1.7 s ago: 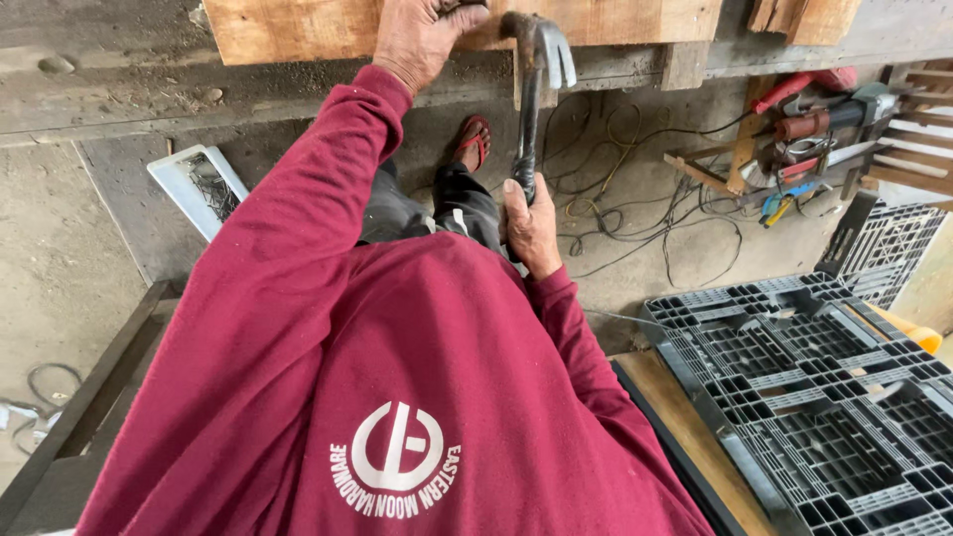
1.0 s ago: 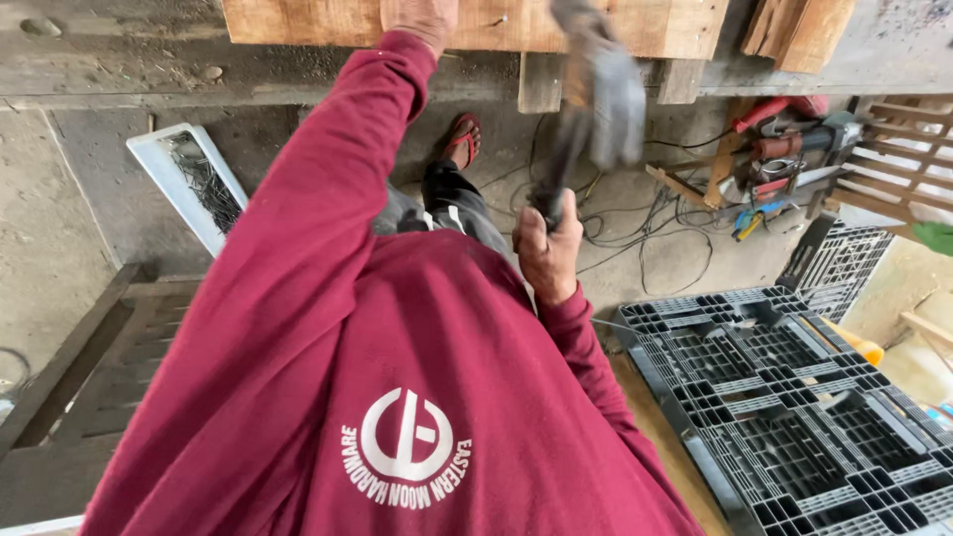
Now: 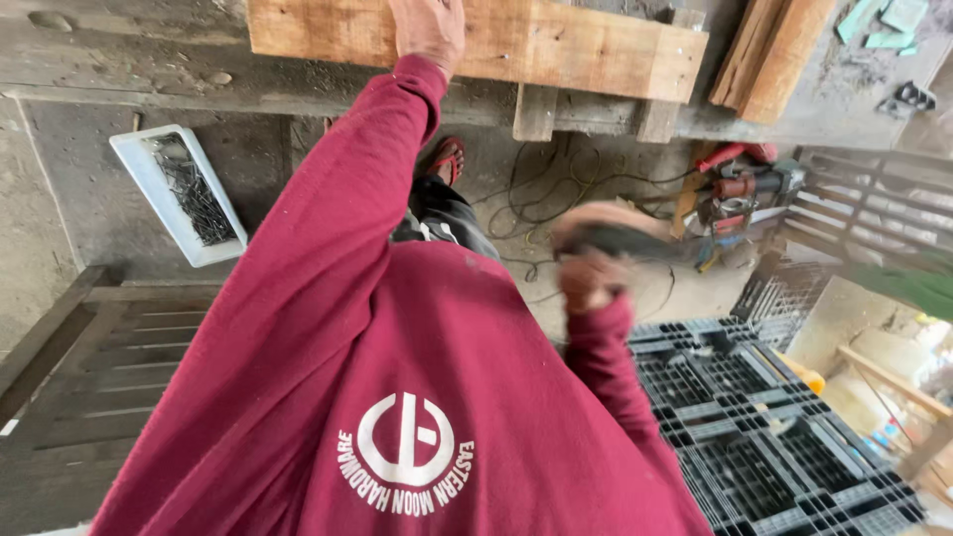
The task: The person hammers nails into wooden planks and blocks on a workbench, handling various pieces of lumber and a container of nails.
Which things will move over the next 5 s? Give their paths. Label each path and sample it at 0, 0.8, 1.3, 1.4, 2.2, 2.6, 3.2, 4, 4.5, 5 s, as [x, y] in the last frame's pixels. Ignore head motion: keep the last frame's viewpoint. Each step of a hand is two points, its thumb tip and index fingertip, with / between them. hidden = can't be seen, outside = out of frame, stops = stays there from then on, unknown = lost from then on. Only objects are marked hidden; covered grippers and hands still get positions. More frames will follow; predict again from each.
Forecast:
claw hammer with black handle: [663, 238] [661, 142] [526, 130] [526, 132] [560, 108] [562, 111] [554, 121] [583, 78] [609, 60] [700, 52]
handful of dark nails: hidden [425, 6] outside outside [445, 112] [464, 86] [497, 38] outside outside outside
left hand: outside/[439, 3] outside/[431, 7] outside outside [482, 88]/[452, 109] [466, 75]/[462, 98] [520, 34]/[516, 40] [529, 5]/outside outside outside
right hand: [602, 232]/[593, 217] [573, 232]/[565, 220] [508, 203]/[499, 214] [510, 203]/[499, 214] [544, 178]/[540, 190] [544, 182]/[542, 190] [542, 194]/[547, 195] [564, 173]/[564, 175] [592, 169]/[581, 166] [623, 163]/[607, 140]

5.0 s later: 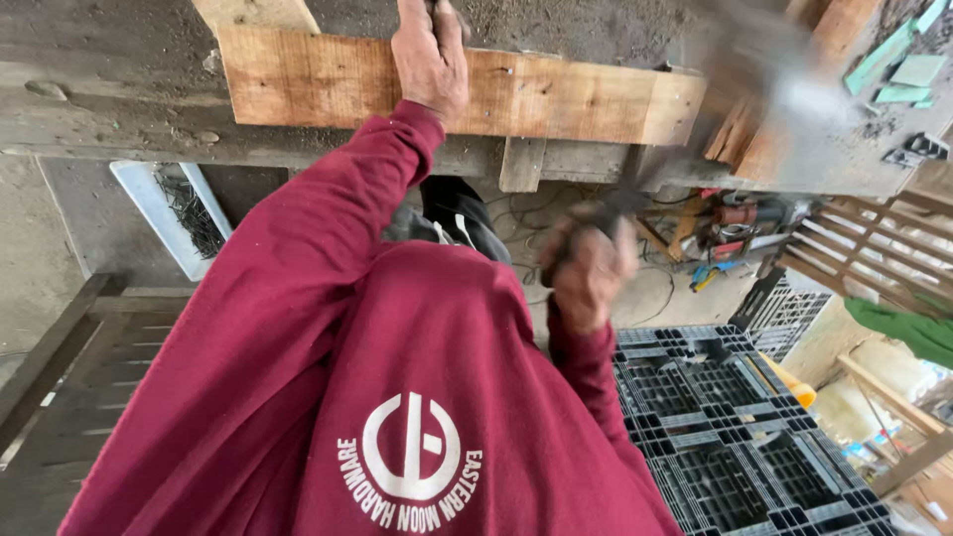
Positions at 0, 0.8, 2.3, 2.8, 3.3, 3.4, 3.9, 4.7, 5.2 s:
claw hammer with black handle: [677, 156] [556, 159] [651, 232] [529, 138] [524, 84] [522, 80] [479, 111] [467, 63] [458, 45]
long wooden plank: [476, 92] [476, 92] [476, 92] [476, 92] [476, 92] [476, 92] [476, 92] [369, 97] [351, 81]
pale wooden block: [256, 16] [256, 16] [256, 16] [256, 16] [256, 16] [256, 16] [256, 16] [256, 16] [196, 1]
handful of dark nails: [433, 9] [443, 3] [438, 3] [440, 13] [444, 88] [445, 99] [486, 113] hidden hidden
left hand: outside outside [450, 2]/outside [451, 4]/outside [444, 52]/[451, 63] [445, 71]/[451, 81] [506, 94]/[502, 87] [145, 115]/[141, 105] [146, 63]/outside
right hand: [597, 253]/[585, 222] [536, 218]/[535, 224] [564, 240]/[565, 230] [524, 210]/[521, 214] [546, 177]/[556, 179] [548, 173]/[557, 170] [525, 186]/[537, 156] [496, 126]/[482, 96] [287, 119]/[276, 133]

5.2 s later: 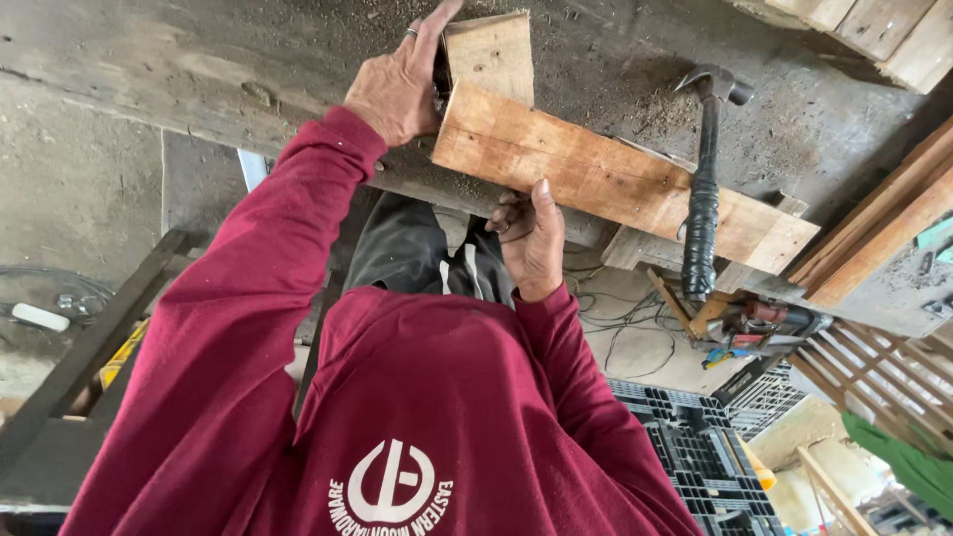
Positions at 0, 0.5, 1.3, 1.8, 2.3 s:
long wooden plank: [618, 179] [603, 164] [594, 176] [592, 169] [589, 167]
pale wooden block: [491, 57] [458, 71] [443, 105] [436, 93] [421, 93]
left hand: [421, 91]/[440, 1] [464, 133]/[413, 76] [416, 136]/[417, 105] [473, 176]/[395, 104] [376, 107]/[373, 86]
right hand: [545, 189]/[520, 191] [556, 173]/[520, 175] [525, 176]/[508, 165] [518, 170]/[504, 167] [522, 168]/[504, 167]

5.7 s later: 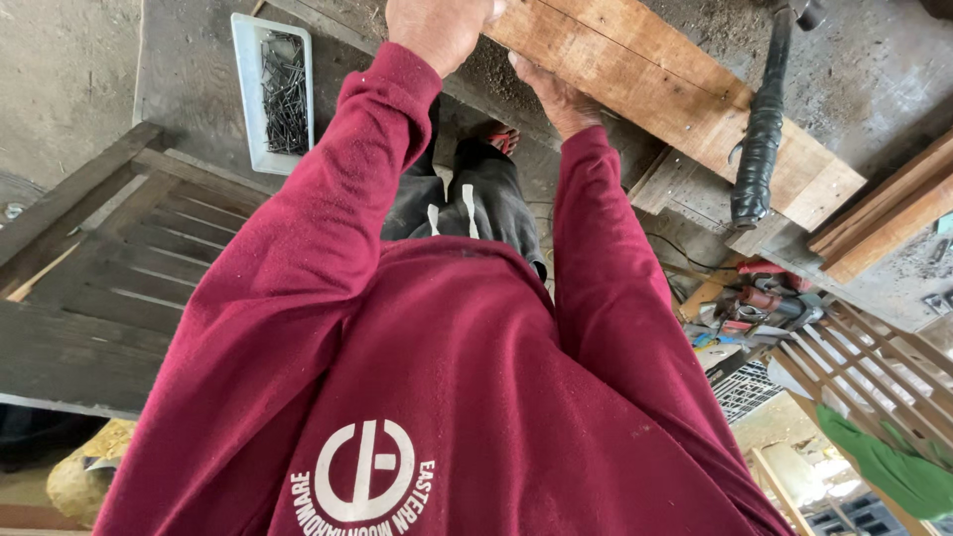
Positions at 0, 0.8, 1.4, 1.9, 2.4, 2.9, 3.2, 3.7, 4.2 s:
claw hammer with black handle: [767, 104] [767, 104] [758, 91] [602, 77] [529, 81] [531, 88] [533, 90] [543, 90] [558, 82]
pale wooden block: [496, 12] outside outside outside outside outside outside outside hidden
handful of dark nails: hidden [371, 21] outside outside outside outside outside outside outside
left hand: [490, 10]/[475, 21] outside outside outside outside outside outside outside outside
right hand: [514, 66]/[535, 32] [529, 142]/[550, 107] [721, 124]/[755, 115] [563, 142]/[566, 129] [508, 154]/[510, 147] [510, 166]/[516, 155] [511, 162]/[511, 165] [516, 168]/[514, 172] [521, 168]/[524, 173]

